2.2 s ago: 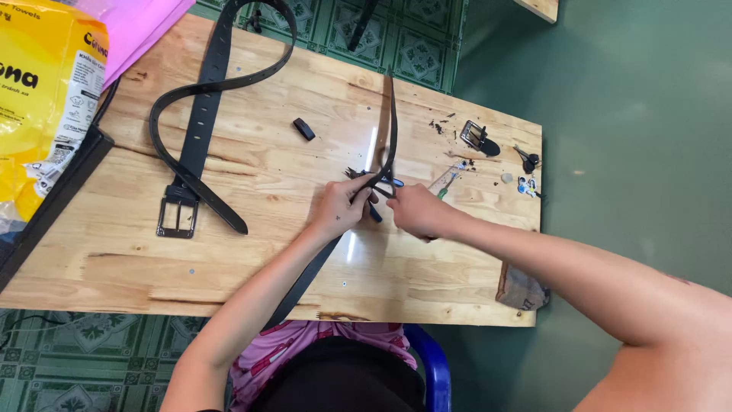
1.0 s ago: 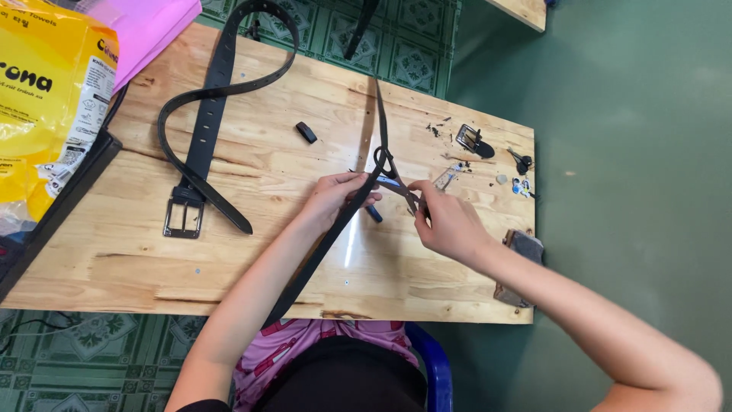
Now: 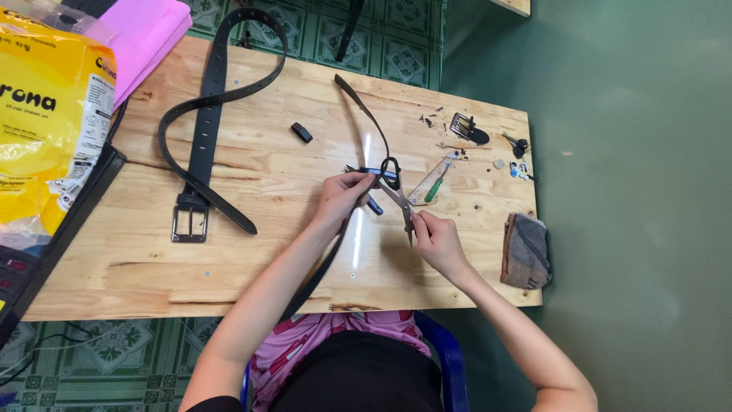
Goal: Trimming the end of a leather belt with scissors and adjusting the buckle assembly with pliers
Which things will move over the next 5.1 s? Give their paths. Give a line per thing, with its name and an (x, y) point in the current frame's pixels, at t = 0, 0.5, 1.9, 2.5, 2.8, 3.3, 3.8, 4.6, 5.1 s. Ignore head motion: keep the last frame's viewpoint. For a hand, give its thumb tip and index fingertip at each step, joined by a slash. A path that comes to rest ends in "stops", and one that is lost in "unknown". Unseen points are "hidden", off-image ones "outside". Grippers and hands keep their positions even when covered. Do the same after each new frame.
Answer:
black leather belt strap without buckle: (347, 221) (370, 193) (376, 178) (372, 176) (370, 176) (376, 176) (375, 177) (379, 173) (382, 177)
right hand: (413, 216)/(416, 235) (417, 223)/(421, 235) (427, 235)/(414, 218) (424, 218)/(425, 208) (423, 215)/(419, 216) (430, 212)/(423, 216) (424, 218)/(426, 210) (420, 222)/(418, 233) (429, 217)/(424, 219)

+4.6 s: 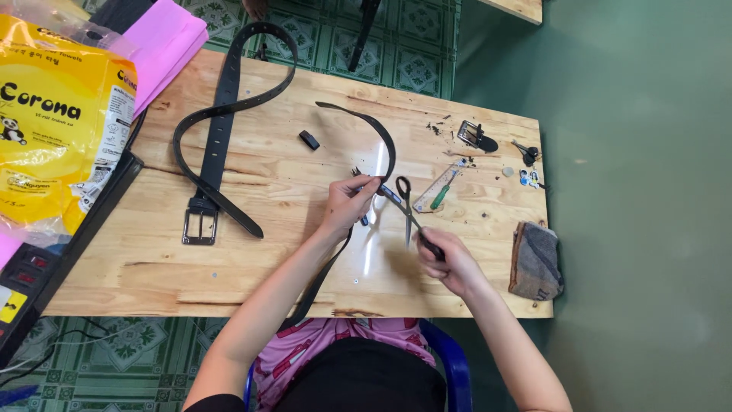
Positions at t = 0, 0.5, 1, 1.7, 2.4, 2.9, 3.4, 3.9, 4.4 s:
right hand: (422, 229)/(421, 240) (432, 224)/(426, 226) (418, 232)/(423, 222) (416, 237)/(426, 219) (419, 236)/(431, 216) (429, 233)/(419, 239) (432, 233)/(424, 236) (428, 234)/(432, 226) (422, 239)/(421, 226)

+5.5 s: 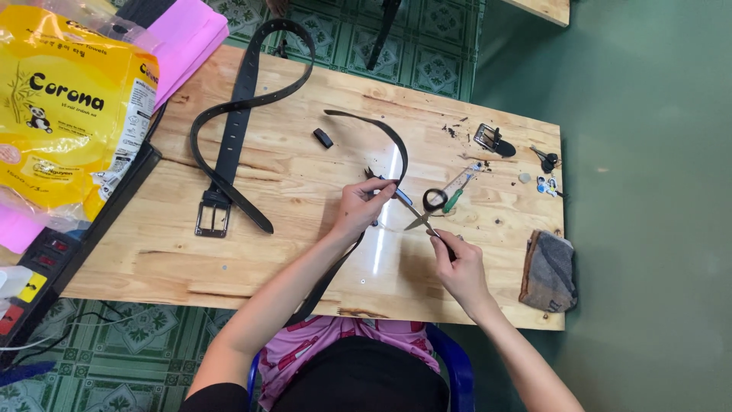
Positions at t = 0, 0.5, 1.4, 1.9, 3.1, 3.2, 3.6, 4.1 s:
black leather belt strap without buckle: (399, 181) (405, 183) (400, 181) (405, 185) (349, 209) (351, 208) (356, 203) (357, 203)
large black-handled scissors: (423, 219) (427, 219) (424, 217) (426, 223) (429, 242) (443, 228) (432, 154) (416, 154)
left hand: (394, 186)/(396, 180) (397, 189)/(400, 185) (390, 185)/(394, 183) (398, 188)/(401, 184) (360, 155)/(369, 165) (362, 155)/(369, 166) (370, 157)/(374, 168) (372, 170)/(376, 174)
right hand: (434, 241)/(427, 233) (436, 244)/(436, 228) (436, 232)/(437, 224) (440, 238)/(427, 245) (453, 258)/(440, 268) (461, 244)/(449, 248) (440, 167)/(434, 171) (425, 169)/(431, 165)

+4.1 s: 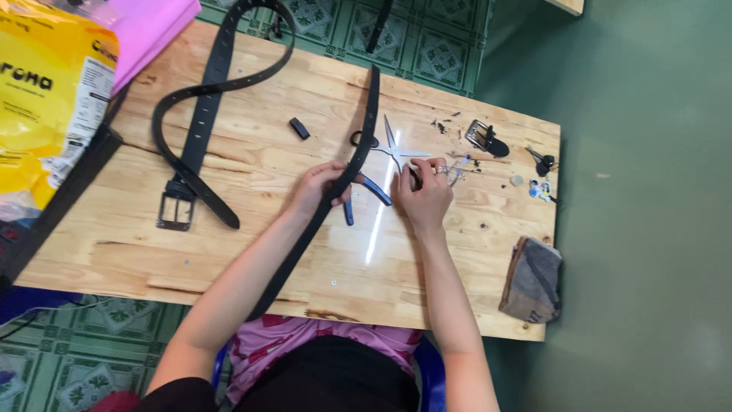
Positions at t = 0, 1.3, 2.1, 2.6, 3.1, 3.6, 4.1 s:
black leather belt strap without buckle: (327, 203) (362, 178) (367, 176) (373, 186) (369, 188) (371, 188) (376, 188)
left hand: (345, 168)/(349, 172) (378, 174)/(372, 158) (374, 177)/(371, 157) (381, 189)/(382, 163) (375, 184)/(380, 165) (378, 186)/(381, 169) (385, 188)/(385, 169)
right hand: (405, 168)/(411, 164) (395, 176)/(389, 173) (383, 179)/(378, 168) (382, 181)/(389, 161) (380, 180)/(383, 173) (383, 178)/(385, 178) (397, 172)/(398, 167)

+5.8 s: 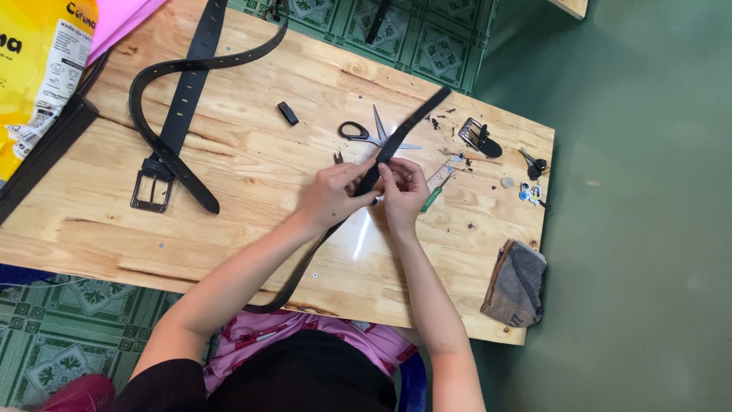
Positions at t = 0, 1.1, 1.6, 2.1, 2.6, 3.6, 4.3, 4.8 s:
black leather belt strap without buckle: (366, 183) (316, 190) (313, 191) (319, 198) (316, 206) (313, 211) (313, 210) (314, 198)
blue-handled cutting pliers: (340, 160) (341, 176) (366, 176) (371, 171) (372, 172) (375, 172) (384, 169) (371, 172)
left hand: (376, 192)/(374, 162) (338, 140)/(343, 128) (336, 137)/(341, 126) (353, 155)/(360, 143) (351, 157)/(359, 144) (353, 159)/(362, 144) (354, 158)/(362, 144) (344, 146)/(344, 138)
right hand: (384, 165)/(395, 159) (330, 203)/(357, 192) (368, 192)/(375, 160) (370, 175)/(381, 153) (370, 172)/(381, 156) (375, 171)/(384, 155) (379, 172)/(389, 155) (360, 176)/(376, 154)

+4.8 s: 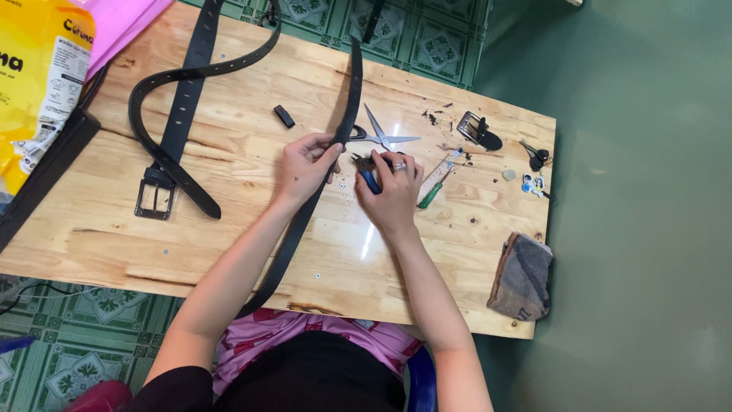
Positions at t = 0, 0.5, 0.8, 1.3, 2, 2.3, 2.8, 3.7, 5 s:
black leather belt strap without buckle: (313, 199) (310, 206) (309, 207) (308, 208) (310, 204) (308, 208) (306, 217) (311, 228) (306, 232)
small green-handled screwdriver: (432, 192) (432, 192) (432, 192) (432, 192) (448, 164) (444, 164) (360, 171) (376, 183) (359, 169)
left hand: (341, 146)/(340, 138) (346, 156)/(342, 143) (348, 157)/(343, 145) (349, 159)/(346, 149) (336, 148)/(332, 136) (335, 146)/(332, 135) (349, 159)/(348, 147) (355, 167)/(359, 158) (348, 161)/(352, 151)
right hand: (358, 175)/(372, 152) (356, 172)/(371, 153) (355, 173)/(370, 155) (357, 173)/(371, 155) (437, 174)/(450, 163) (443, 164)/(448, 152) (366, 175)/(358, 161) (366, 173)/(365, 165) (362, 173)/(362, 167)

